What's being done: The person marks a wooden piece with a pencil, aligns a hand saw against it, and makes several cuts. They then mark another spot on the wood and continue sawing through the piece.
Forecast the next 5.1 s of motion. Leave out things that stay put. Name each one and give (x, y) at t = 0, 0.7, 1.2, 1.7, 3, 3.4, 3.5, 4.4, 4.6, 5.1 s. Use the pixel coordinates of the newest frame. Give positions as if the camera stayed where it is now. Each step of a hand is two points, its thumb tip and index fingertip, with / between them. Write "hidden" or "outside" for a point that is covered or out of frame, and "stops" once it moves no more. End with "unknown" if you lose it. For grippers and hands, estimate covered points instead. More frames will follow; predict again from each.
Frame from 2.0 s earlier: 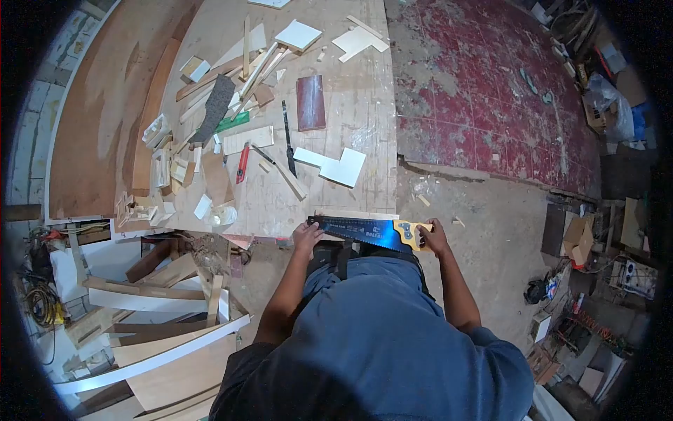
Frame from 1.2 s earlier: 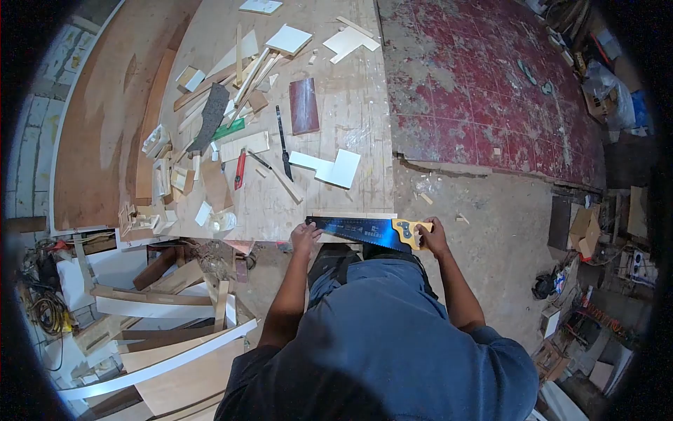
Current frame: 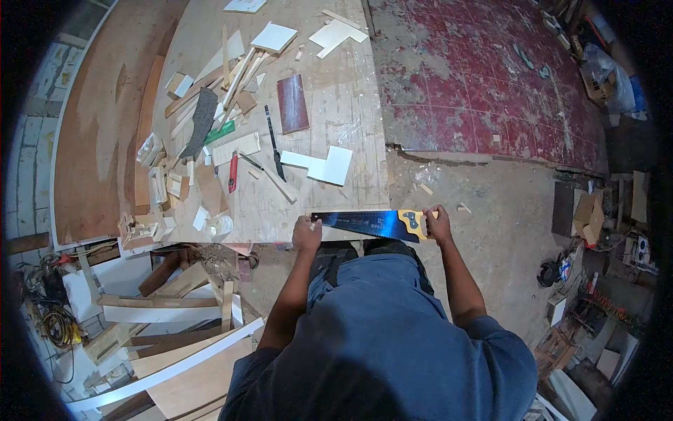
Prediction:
left hand: (320, 223)/(309, 220) (320, 219)/(307, 208) (321, 218)/(307, 208) (321, 219)/(306, 209) (321, 220)/(307, 210) (321, 219)/(308, 211) (321, 219)/(308, 211) (322, 221)/(308, 210) (324, 220)/(309, 210) (331, 221)/(305, 207)

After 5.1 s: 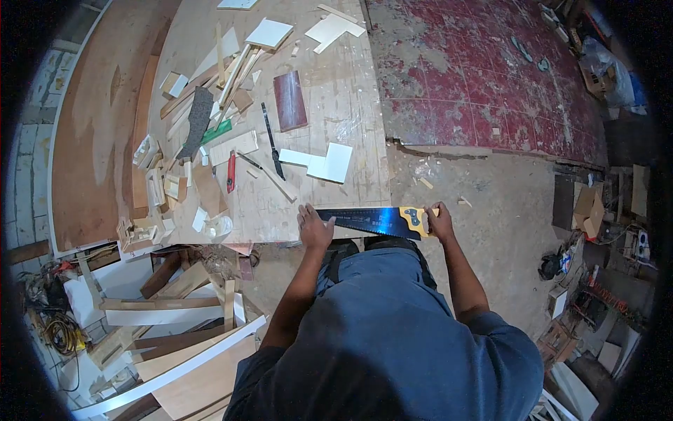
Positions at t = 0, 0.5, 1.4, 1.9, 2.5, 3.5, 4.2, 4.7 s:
hand saw with yellow handle: (375, 220) (375, 220) (375, 220) (375, 220) (372, 220) (340, 219) (360, 218) (363, 218)
thin pale wooden strip: (349, 206) (349, 207) (348, 206) (348, 206) (348, 207) hidden (331, 210) (336, 208)
dark pencil: (249, 161) (249, 161) (249, 161) (249, 161) (249, 161) (246, 161) (310, 171) (326, 195)
left hand: (332, 219)/(305, 205) (330, 230)/(327, 217) (328, 228)/(331, 215) (329, 224)/(325, 212) (324, 213)/(311, 207) (320, 212)/(305, 202) (321, 213)/(308, 207) (323, 213)/(310, 207)
right hand: (425, 207)/(432, 211) (425, 207)/(432, 211) (425, 207)/(431, 210) (425, 206)/(431, 210) (425, 206)/(430, 209) (256, 166)/(261, 162) (319, 175)/(315, 172) (331, 187)/(329, 190)

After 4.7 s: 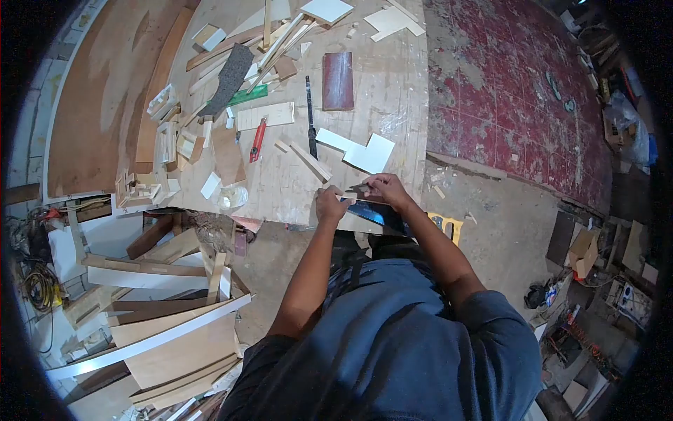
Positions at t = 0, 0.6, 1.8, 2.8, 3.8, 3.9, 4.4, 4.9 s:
hand saw with yellow handle: (391, 217) (392, 218) (392, 219) (392, 219) (403, 208) (418, 197) (446, 193) (428, 223)
thin pale wooden strip: (366, 201) (364, 201) (364, 202) (364, 201) (362, 199) (367, 206) (384, 210) (371, 206)
dark pencil: (363, 186) (370, 183) (366, 184) (374, 181) (472, 222) (478, 225) (458, 253) (430, 286)
left hand: (352, 203)/(339, 194) (352, 203)/(339, 195) (352, 203)/(338, 195) (353, 203)/(338, 195) (353, 197)/(333, 191) (341, 194)/(323, 190) (364, 213)/(369, 196) (349, 207)/(352, 187)
right hand: (370, 179)/(367, 181) (360, 191)/(359, 191) (357, 199)/(358, 195) (363, 194)/(364, 193) (459, 208)/(458, 221) (464, 208)/(459, 220) (446, 237)/(437, 238) (411, 271)/(415, 262)

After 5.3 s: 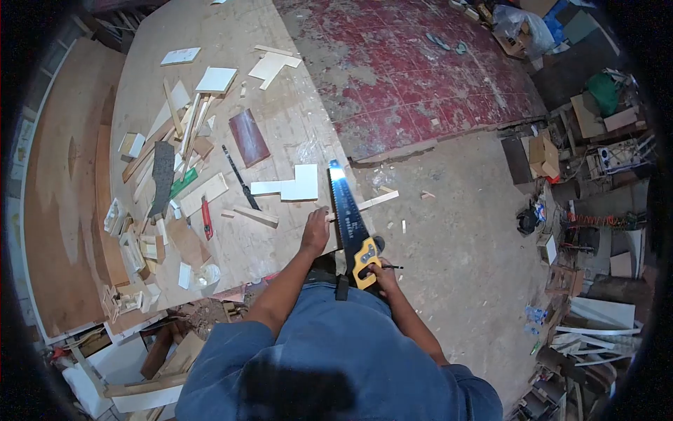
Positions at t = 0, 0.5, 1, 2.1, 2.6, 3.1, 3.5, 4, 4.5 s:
dark pencil: (390, 266) (378, 270) hidden (355, 216) (355, 216) (355, 218) (373, 245) hidden hidden
right hand: (369, 264)/(369, 263) (359, 272)/(359, 271) (360, 268)/(358, 273) (350, 215)/(354, 214) (349, 214)/(354, 214) (348, 218)/(354, 216) (367, 239)/(369, 236) (356, 257)/(358, 265) (358, 257)/(357, 267)

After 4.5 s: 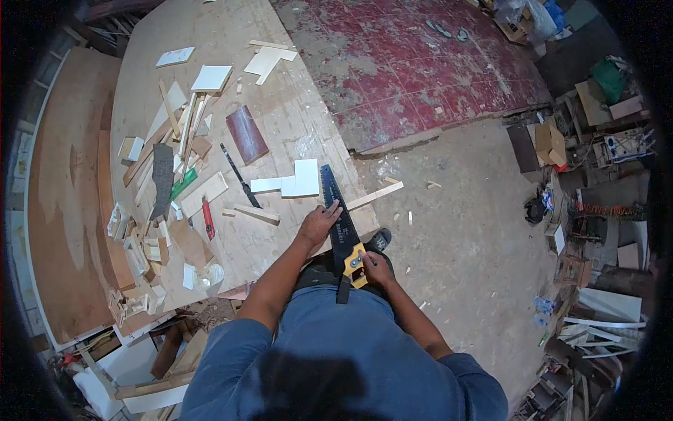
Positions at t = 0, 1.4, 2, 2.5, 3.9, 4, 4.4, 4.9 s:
hand saw with yellow handle: (342, 227) (341, 226) (341, 226) (342, 226) (269, 175) (230, 184) (268, 181) (407, 205)
thin pale wooden strip: (364, 200) (365, 200) (366, 198) (366, 198) (309, 241) (307, 243) (284, 246) (290, 227)
dark pencil: hidden (360, 221) (359, 215) (357, 216) (294, 156) (289, 152) (281, 145) (281, 145)
left hand: (328, 224)/(341, 208) (326, 224)/(340, 208) (327, 223)/(340, 207) (327, 223)/(340, 207) (286, 262)/(285, 247) (283, 266)/(282, 254) (262, 257)/(252, 244) (293, 183)/(300, 184)
right hand: (361, 253)/(362, 263) (354, 217)/(356, 214) (350, 211)/(351, 207) (350, 211)/(351, 207) (301, 197)/(310, 180) (265, 199)/(285, 157) (294, 208)/(297, 212) (413, 238)/(415, 225)

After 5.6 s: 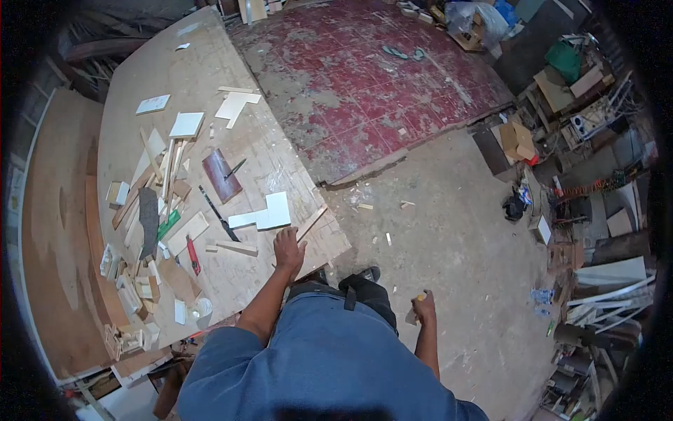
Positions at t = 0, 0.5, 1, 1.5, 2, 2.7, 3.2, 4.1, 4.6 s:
hand saw with yellow handle: (414, 312) (392, 232) (398, 235) (379, 221) (347, 239) (359, 257) (360, 258) (359, 247) (362, 245)
thin pale wooden strip: (303, 230) (321, 228) stops
left hand: (305, 240)/(297, 226) (334, 229)/(331, 216) (339, 224)/(329, 204) (328, 208)/(312, 193) (323, 213)/(312, 193) (327, 212)/(313, 193) (327, 213)/(313, 191) (326, 216)/(313, 191) (327, 211)/(313, 192)
right hand: (412, 299)/(424, 286) (403, 241)/(403, 245) (405, 248)/(406, 253) (383, 245)/(386, 248) (360, 273)/(365, 273) (375, 292)/(381, 296) (377, 291)/(383, 294) (376, 281)/(379, 283) (378, 278)/(382, 282)

